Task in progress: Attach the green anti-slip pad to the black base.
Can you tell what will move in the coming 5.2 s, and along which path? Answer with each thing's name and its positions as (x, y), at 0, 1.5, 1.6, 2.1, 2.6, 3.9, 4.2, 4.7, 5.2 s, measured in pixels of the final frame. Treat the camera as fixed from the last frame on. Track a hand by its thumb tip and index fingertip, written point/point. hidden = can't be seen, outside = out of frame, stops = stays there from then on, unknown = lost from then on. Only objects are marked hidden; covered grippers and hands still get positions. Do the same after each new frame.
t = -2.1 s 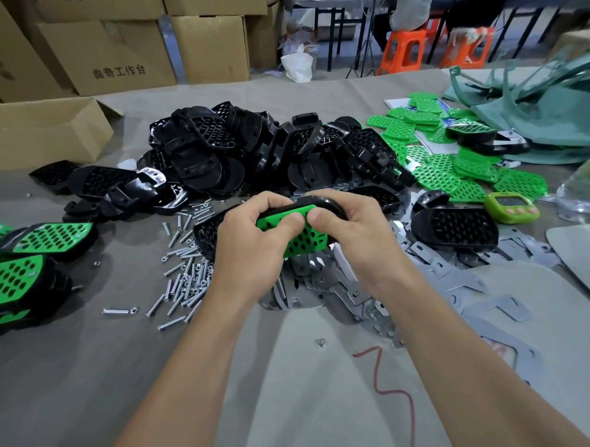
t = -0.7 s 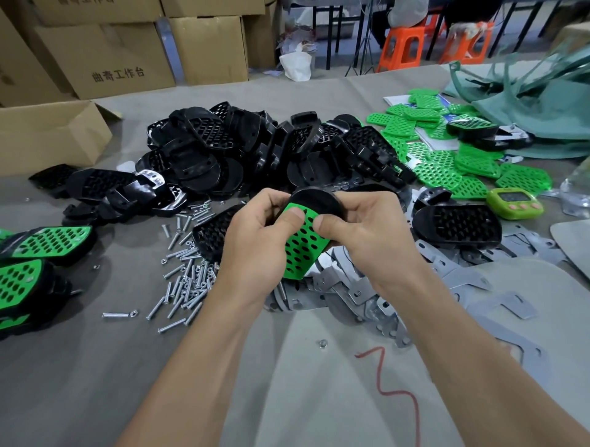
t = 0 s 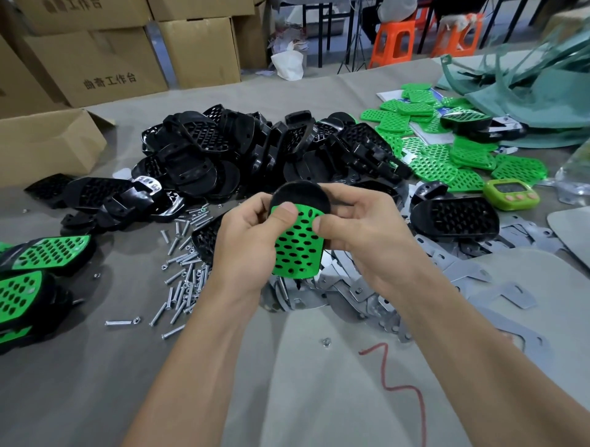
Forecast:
black base with green perforated pad: (298, 230) (298, 203) (293, 198) (300, 207) (309, 207) (307, 230) (303, 230) (302, 220) (304, 215)
left hand: (295, 206)/(297, 216) (290, 216)/(294, 195) (287, 212)/(290, 194) (294, 221)/(293, 197) (300, 216)/(300, 198) (286, 220)/(297, 206) (283, 219)/(294, 205) (281, 207)/(288, 197) (279, 197)/(301, 205)
right hand: (314, 227)/(303, 197) (314, 225)/(305, 208) (315, 224)/(304, 205) (324, 226)/(307, 212) (324, 212)/(310, 204) (321, 218)/(302, 208) (318, 217)/(300, 210) (320, 212)/(304, 205) (321, 205)/(305, 203)

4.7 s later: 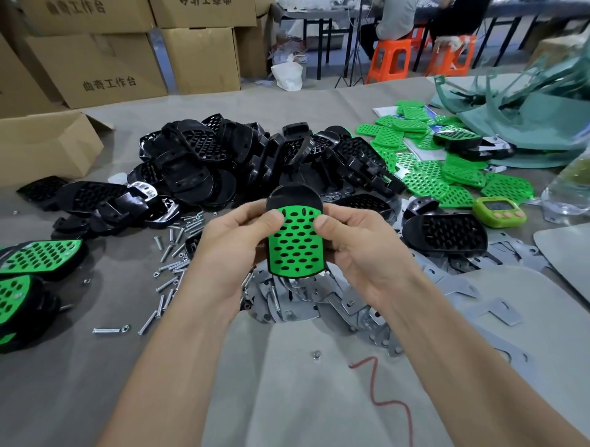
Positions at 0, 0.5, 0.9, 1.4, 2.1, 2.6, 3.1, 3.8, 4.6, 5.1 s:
black base with green perforated pad: (296, 231) (298, 226) (301, 217) (292, 221) (299, 222) (306, 232) (303, 236) (300, 245) (286, 236) (136, 252)
left hand: (275, 218)/(283, 208) (274, 208)/(295, 216) (283, 237)/(284, 211) (285, 210)/(302, 244) (289, 211)/(288, 222) (301, 222)/(306, 225) (299, 221)/(308, 226) (291, 213)/(293, 230) (275, 247)/(275, 212) (131, 263)/(151, 243)
right hand: (313, 224)/(298, 217) (315, 217)/(300, 215) (320, 218)/(304, 211) (315, 230)/(301, 228) (324, 255)/(307, 243) (315, 221)/(306, 214) (311, 225)/(303, 219) (310, 226)/(295, 222) (297, 239)/(283, 221) (234, 286)/(226, 287)

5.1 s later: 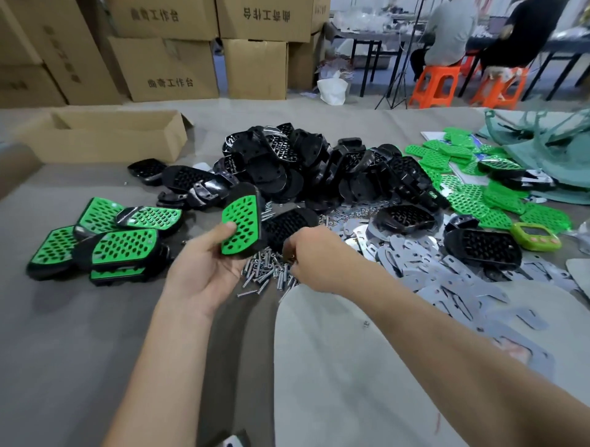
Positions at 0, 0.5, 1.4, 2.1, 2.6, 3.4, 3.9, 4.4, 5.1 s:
black base with green perforated pad: (242, 221) (260, 228) (294, 239) (298, 245) (312, 216) (302, 231) (304, 228) (319, 221) (309, 223)
silver screw: hidden hidden (310, 228) (314, 238) hidden hidden (323, 222) (329, 227) (325, 221)
left hand: (238, 228)/(253, 216) (261, 237)/(256, 218) (292, 249)/(292, 216) (295, 261)/(296, 222) (305, 234)/(311, 203) (301, 242)/(310, 209) (303, 242)/(306, 206) (317, 234)/(330, 200) (320, 227)/(324, 221)
right hand: (300, 262)/(293, 263) (305, 233)/(295, 223) (317, 226)/(315, 230) (324, 236)/(318, 237) (322, 228)/(319, 231) (315, 232)/(318, 232) (329, 225)/(327, 230) (339, 229)/(339, 237) (328, 228)/(333, 237)

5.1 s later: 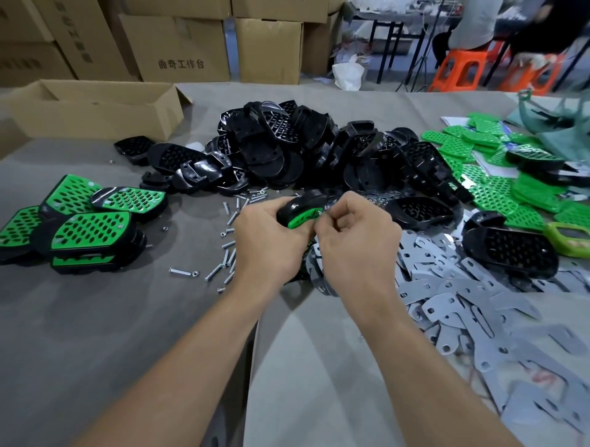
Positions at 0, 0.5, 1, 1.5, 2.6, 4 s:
black base with green perforated pad: (303, 212) (313, 211) (310, 212) (253, 185) (277, 186) (283, 192)
silver screw: (322, 211) (303, 197) (285, 184) (269, 171) (291, 166) (300, 179)
left hand: (316, 217)/(321, 211) (327, 219)/(335, 199) (310, 215)/(317, 186) (254, 186)/(260, 186) (274, 188)/(284, 185) (281, 190)/(289, 193)
right hand: (325, 219)/(330, 230) (332, 214)/(334, 223) (322, 191)/(317, 190) (275, 249)/(267, 245) (275, 270)/(277, 273) (310, 236)/(298, 231)

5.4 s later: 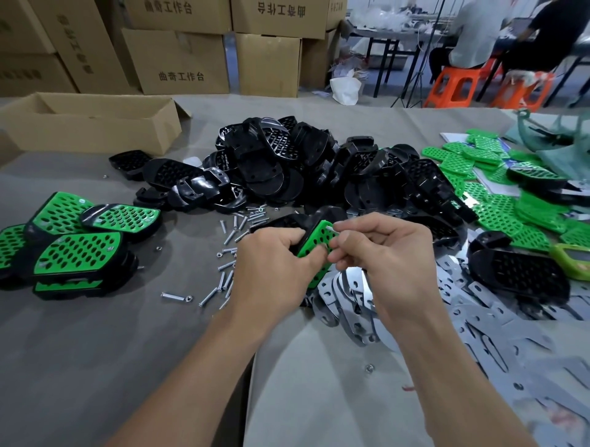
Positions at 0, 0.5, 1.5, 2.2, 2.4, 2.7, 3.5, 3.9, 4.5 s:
black base with green perforated pad: (316, 246) (316, 243) (336, 259) (315, 252) (316, 255) (319, 256) (311, 256) stops
silver screw: (332, 228) (332, 235) hidden hidden hidden hidden (304, 234) (302, 234) (296, 239)
left hand: (324, 243)/(304, 265) (318, 242)/(286, 271) (331, 234)/(325, 237) (320, 227)/(330, 216) (321, 231)/(331, 217) (322, 233)/(333, 224) (297, 236)/(321, 223) (293, 235)/(317, 221) (287, 262)/(315, 234)
right hand: (337, 241)/(331, 232) (334, 244)/(333, 233) (335, 239)/(335, 221) (333, 248)/(325, 221) (332, 246)/(322, 223) (328, 241)/(319, 225) (333, 252)/(323, 220) (332, 262)/(319, 219) (324, 273)/(313, 214)

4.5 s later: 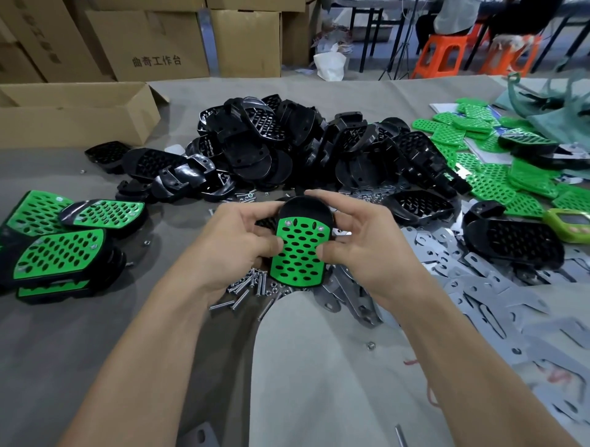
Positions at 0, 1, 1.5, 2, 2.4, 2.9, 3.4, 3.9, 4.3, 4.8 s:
black base with green perforated pad: (301, 243) (303, 242) (299, 231) (311, 276) (337, 325) (346, 338) (346, 337) (325, 306) (304, 251) (274, 219)
silver screw: (321, 229) (321, 228) (317, 216) (333, 257) (359, 304) (369, 322) (369, 319) (341, 280) (322, 225) (291, 196)
silver screw: (288, 223) (287, 225) (283, 213) (294, 253) (317, 301) (330, 318) (329, 316) (309, 284) (292, 236) (260, 205)
long silver screw: (401, 436) (401, 436) (401, 436) (401, 436) (384, 413) (362, 383) (361, 391) (342, 332) (328, 290) (293, 263)
left hand: (281, 247)/(307, 216) (275, 282)/(304, 214) (277, 277)/(305, 210) (298, 335)/(286, 221) (324, 389)/(311, 273) (331, 408)/(318, 285) (333, 408)/(317, 284) (329, 377)/(283, 261) (307, 310)/(263, 204) (272, 280)/(236, 181)
right hand: (319, 255)/(304, 196) (319, 268)/(293, 201) (319, 269)/(287, 197) (353, 328)/(359, 248) outside (375, 398)/(368, 400) (379, 406)/(370, 410) (355, 375)/(355, 375) (331, 298)/(331, 295) (299, 267)/(301, 252)

